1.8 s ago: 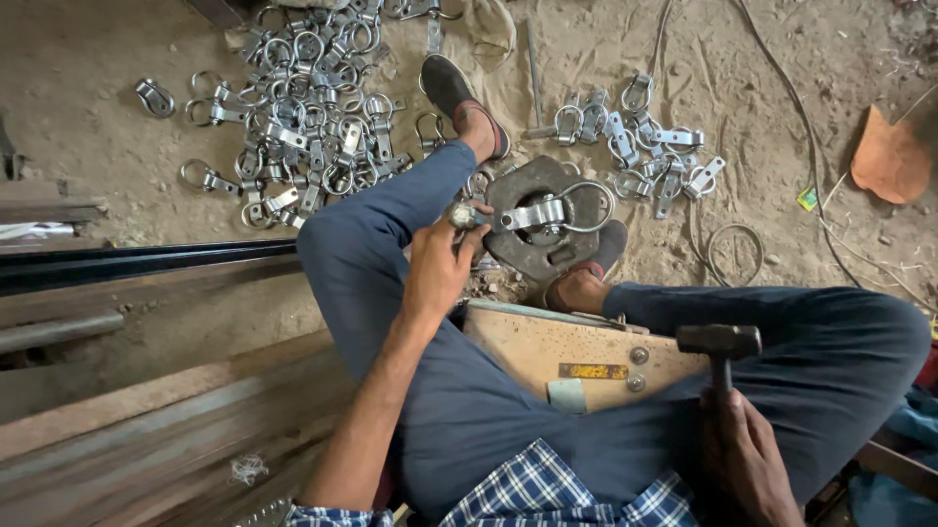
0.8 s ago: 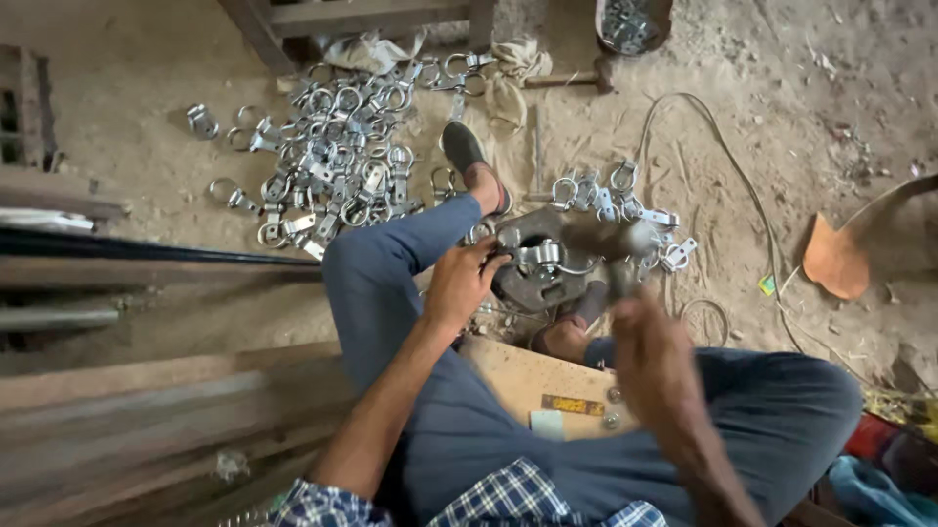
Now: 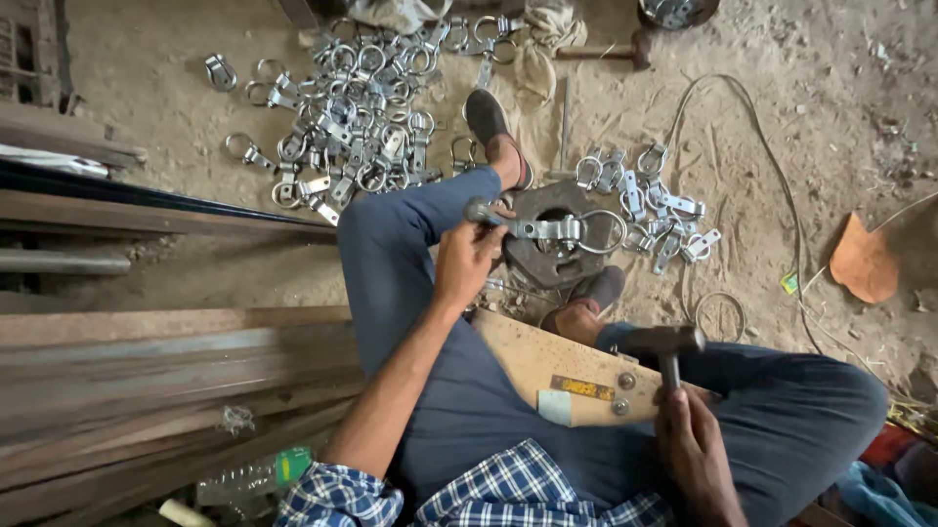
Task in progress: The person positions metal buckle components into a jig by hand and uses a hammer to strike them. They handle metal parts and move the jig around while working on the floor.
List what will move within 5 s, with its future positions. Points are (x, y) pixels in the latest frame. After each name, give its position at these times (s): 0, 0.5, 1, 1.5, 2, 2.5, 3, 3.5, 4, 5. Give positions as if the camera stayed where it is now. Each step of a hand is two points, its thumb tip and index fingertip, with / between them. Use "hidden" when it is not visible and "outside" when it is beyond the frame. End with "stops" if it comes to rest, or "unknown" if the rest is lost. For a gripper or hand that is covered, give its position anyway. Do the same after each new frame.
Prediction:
dark steel hammer: (668, 356) (675, 361) (673, 356) (649, 342) (841, 253) (675, 355) (682, 365) (681, 365) (678, 361) (619, 301)
steel punch with mushroomed head: (485, 217) (474, 213) (485, 211) (511, 209) (525, 211) (487, 212) (470, 210) (476, 209) (486, 213) (511, 220)
left hand: (507, 226)/(507, 217) (497, 223)/(495, 214) (505, 222)/(504, 212) (515, 223)/(509, 209) (521, 228)/(513, 216) (498, 224)/(491, 218) (489, 218)/(488, 209) (496, 221)/(496, 211) (501, 224)/(502, 212) (517, 234)/(512, 217)
right hand: (675, 390)/(652, 404) (686, 398)/(659, 402) (682, 390)/(656, 397) (656, 375)/(639, 389) (604, 271)/(620, 255) (677, 408)/(679, 392) (695, 399)/(671, 417) (692, 398)/(667, 417) (688, 397)/(667, 414) (636, 339)/(632, 345)

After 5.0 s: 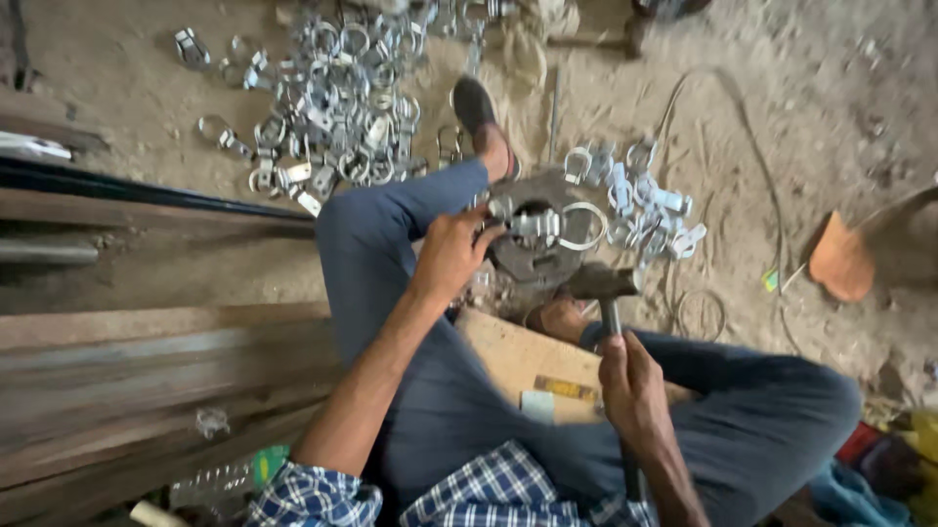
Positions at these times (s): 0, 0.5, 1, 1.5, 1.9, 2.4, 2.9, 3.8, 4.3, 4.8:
dark steel hammer: (607, 299) (575, 257) (666, 346) (668, 350) (667, 316) (626, 211) (634, 216) (612, 225) (625, 231) (622, 224)
steel punch with mushroomed head: (497, 214) (501, 221) (437, 168) (467, 166) (473, 167) (469, 170) (486, 175) (454, 201) (435, 217) (426, 213)
shiny metal buckle with ring: (550, 225) (550, 225) (550, 225) (531, 216) (533, 216) (535, 218) (541, 219) (524, 231) (530, 229) (531, 224)
left hand: (503, 229)/(498, 211) (503, 233)/(496, 214) (451, 171)/(458, 162) (466, 154)/(473, 165) (473, 156)/(480, 167) (488, 168)/(493, 185) (504, 173)/(513, 199) (467, 173)/(478, 199) (474, 245)/(454, 238) (461, 227)/(443, 240)
right hand: (623, 339)/(618, 344) (584, 309)/(592, 285) (668, 384)/(648, 398) (666, 387)/(644, 395) (662, 344)/(642, 360) (599, 230)/(607, 242) (603, 235)/(610, 244) (585, 239)/(593, 254) (590, 245)/(600, 256) (575, 250)/(599, 251)

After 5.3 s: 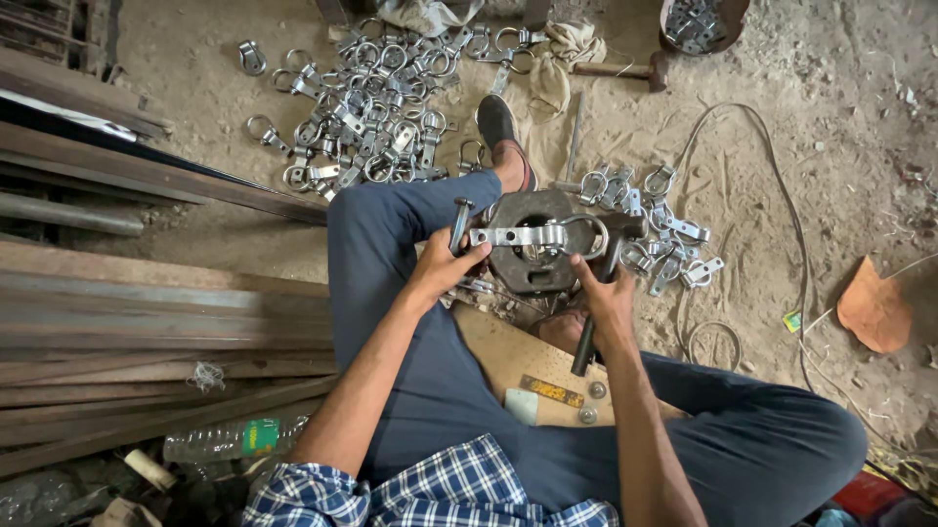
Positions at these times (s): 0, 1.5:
dark steel hammer: (616, 246) (586, 252)
left hand: (488, 246)/(475, 250) (475, 227)/(474, 219)
right hand: (574, 261)/(596, 267) (584, 253)/(571, 275)

